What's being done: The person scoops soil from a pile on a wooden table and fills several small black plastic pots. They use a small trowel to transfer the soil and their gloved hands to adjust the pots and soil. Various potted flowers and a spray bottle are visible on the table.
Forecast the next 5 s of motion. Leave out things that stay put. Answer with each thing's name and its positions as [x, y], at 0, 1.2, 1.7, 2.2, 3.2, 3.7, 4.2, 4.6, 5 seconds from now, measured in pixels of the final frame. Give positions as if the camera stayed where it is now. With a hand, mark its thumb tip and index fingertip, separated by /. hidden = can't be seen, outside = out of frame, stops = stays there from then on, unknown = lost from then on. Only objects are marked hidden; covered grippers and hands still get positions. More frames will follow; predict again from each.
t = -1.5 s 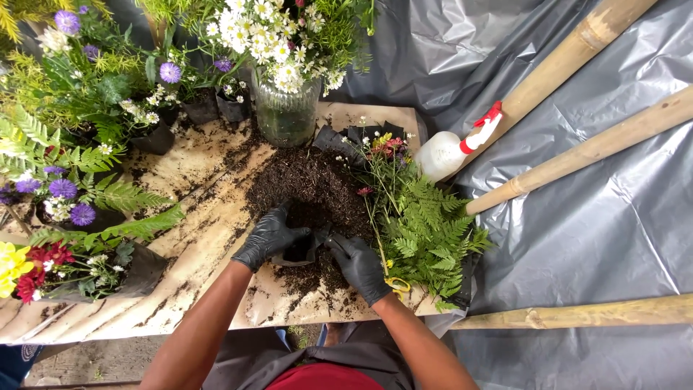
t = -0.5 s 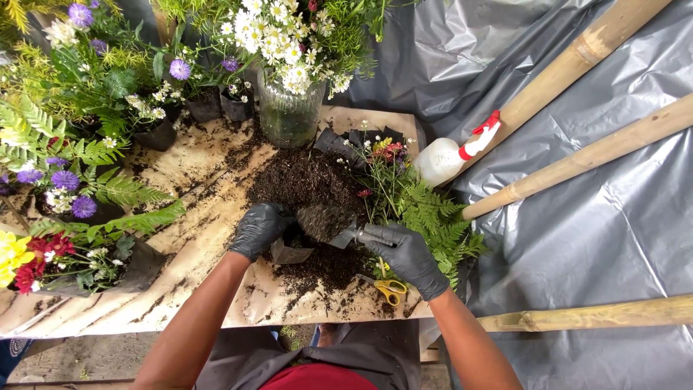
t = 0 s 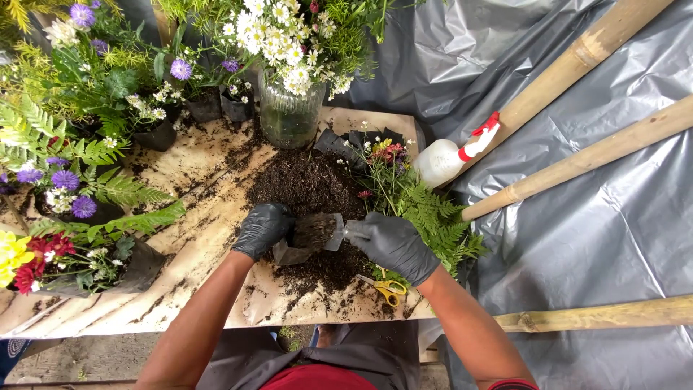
small metal trowel with black handle: [337, 232] [326, 235] [329, 236] [352, 236] [327, 231] stops
small black plastic pot: [292, 245] [293, 246] [294, 248] [293, 248] [290, 247] [289, 251] [279, 254] stops
left hand: [296, 221]/[295, 221] [307, 221]/[297, 208] [309, 223]/[300, 212] [300, 222]/[295, 223] [293, 228]/[289, 228] [288, 231]/[286, 229] [277, 240]/[272, 238] [273, 245]/[265, 240] [282, 242]/[278, 238]
right hand: [350, 238]/[346, 224] [334, 254]/[334, 240] [336, 251]/[338, 237] [368, 246]/[366, 227] [338, 248]/[337, 231] [318, 259]/[317, 242] [302, 255]/[298, 255] [334, 265]/[331, 256] [375, 274]/[386, 273]

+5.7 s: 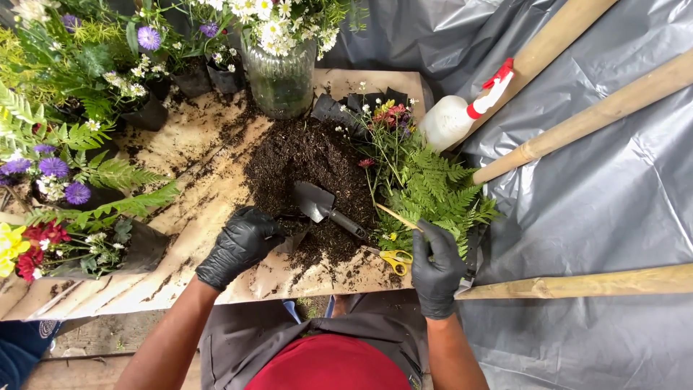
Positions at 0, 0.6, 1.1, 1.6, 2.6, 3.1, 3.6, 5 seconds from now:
thin wooden stick: [400, 219] [307, 220] [295, 227] [298, 233] [294, 235] [289, 235] [287, 232] [291, 223]
left hand: [282, 241]/[279, 239] [294, 242]/[293, 241] [293, 247]/[291, 245] [298, 254]/[296, 251] [282, 250]/[276, 240] [282, 252]/[272, 243] [283, 251]/[276, 241] [283, 226]/[281, 219]
right hand: [418, 231]/[418, 221] [322, 204]/[318, 199] [298, 220]/[296, 216] [297, 226]/[298, 220] [296, 227]/[297, 225] [289, 226]/[289, 224] [288, 226]/[290, 225] [298, 222]/[294, 217]

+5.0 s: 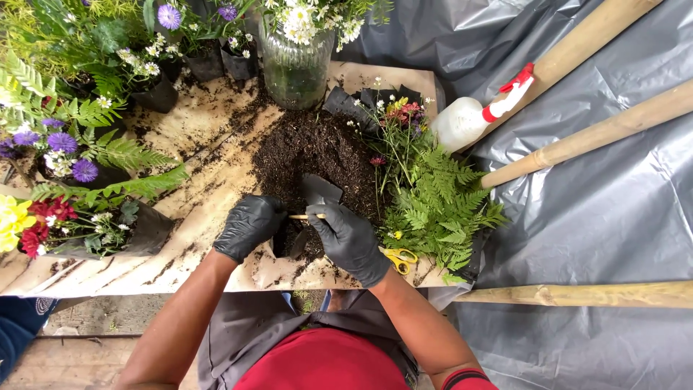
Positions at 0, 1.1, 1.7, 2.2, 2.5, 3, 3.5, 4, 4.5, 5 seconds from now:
small black plastic pot: [290, 238] [290, 231] [288, 236] [308, 241] [309, 241] [303, 239] [304, 239] [300, 238] [293, 232] [289, 233]
thin wooden stick: [306, 217] [300, 212] [309, 224] [331, 216] [323, 226] [323, 226] [315, 234] [322, 226] [304, 219] [301, 222]
left hand: [290, 218]/[288, 211] [290, 221]/[286, 214] [298, 241]/[303, 236] [316, 249]/[315, 241] [311, 253]/[308, 246] [290, 250]/[286, 245] [299, 237]/[293, 231] [302, 223]/[298, 219] [286, 213]/[283, 209] [289, 215]/[286, 213]
right hand: [311, 216]/[307, 211] [298, 211]/[298, 206] [320, 213]/[316, 219] [338, 205]/[332, 209] [323, 217]/[321, 220] [333, 210]/[329, 215] [313, 219]/[314, 224] [327, 227]/[324, 223] [302, 218]/[303, 214] [301, 212]/[298, 209]

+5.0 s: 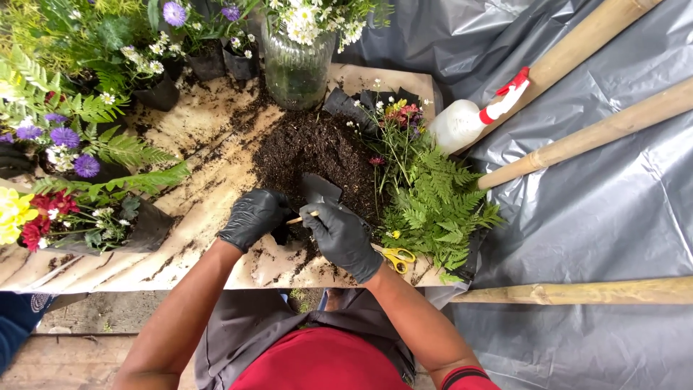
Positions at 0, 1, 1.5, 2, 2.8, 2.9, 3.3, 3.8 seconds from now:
left hand: [289, 213]/[286, 211] [306, 213]/[306, 206] [303, 211]/[299, 205] [296, 249]/[277, 234] [301, 247]/[295, 242] [297, 244]/[292, 240] [296, 212]/[291, 200] [283, 215]/[277, 207]
right hand: [303, 208]/[300, 205] [310, 209]/[310, 203] [318, 212]/[316, 215] [304, 210]/[304, 214] [312, 220]/[313, 223] [307, 218]/[309, 222] [316, 208]/[315, 205] [314, 208]/[311, 205]

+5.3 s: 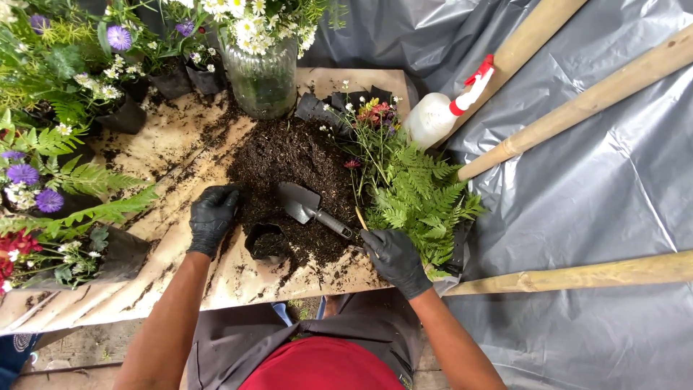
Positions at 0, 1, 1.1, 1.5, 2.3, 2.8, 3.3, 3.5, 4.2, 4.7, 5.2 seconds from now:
small metal trowel with black handle: [313, 212] [309, 208] [309, 208] [318, 208] [306, 199] [315, 203] [313, 223] [308, 228] [287, 237] [279, 234] [298, 192]
left hand: [241, 193]/[238, 189] [247, 184]/[245, 170] [247, 183]/[245, 169] [249, 174]/[243, 156] [286, 181]/[286, 163] [248, 174]/[254, 168] [269, 228]/[270, 214] [264, 217]/[267, 217] [269, 218]/[271, 214] [268, 219]/[270, 214] [263, 217]/[263, 213]
right hand: [365, 247]/[360, 231] [333, 226]/[337, 213] [335, 226]/[338, 210] [332, 226]/[337, 213] [317, 213]/[322, 202] [338, 219]/[342, 206] [353, 227]/[351, 213] [350, 224]/[347, 210] [327, 234]/[323, 223] [318, 232]/[315, 220] [328, 207]/[328, 191]

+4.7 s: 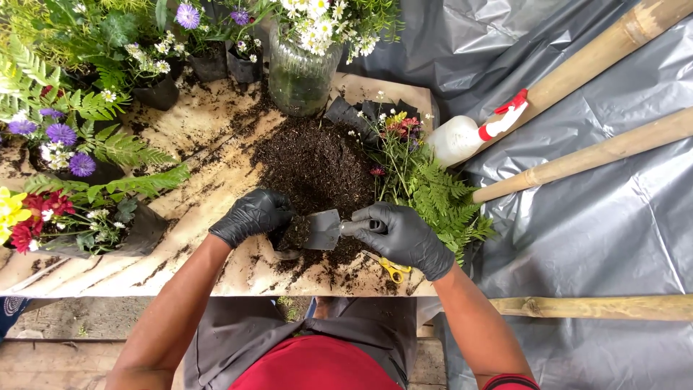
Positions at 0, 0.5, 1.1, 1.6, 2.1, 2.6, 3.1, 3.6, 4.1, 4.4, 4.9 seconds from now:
small metal trowel with black handle: [339, 229] [348, 190] [326, 199] [334, 195] [341, 203] [342, 198] [351, 211] [348, 224] [350, 209] [342, 187] [323, 196]
left hand: [294, 213]/[294, 208] [293, 210]/[290, 207] [308, 247]/[303, 217] [277, 181]/[274, 173] [308, 168]/[307, 153] [306, 157]/[315, 149] [289, 183]/[292, 174] [296, 201]/[306, 194] [287, 203]/[295, 195] [285, 202]/[288, 191] [299, 240]/[303, 211]
right hand: [355, 232]/[352, 220] [361, 210]/[365, 194] [337, 222]/[343, 207] [347, 218]/[348, 205] [351, 213]/[354, 203] [360, 205]/[364, 196] [378, 218]/[376, 204] [371, 226]/[370, 213] [374, 221]/[373, 206] [352, 219]/[347, 200] [339, 236]/[325, 216]

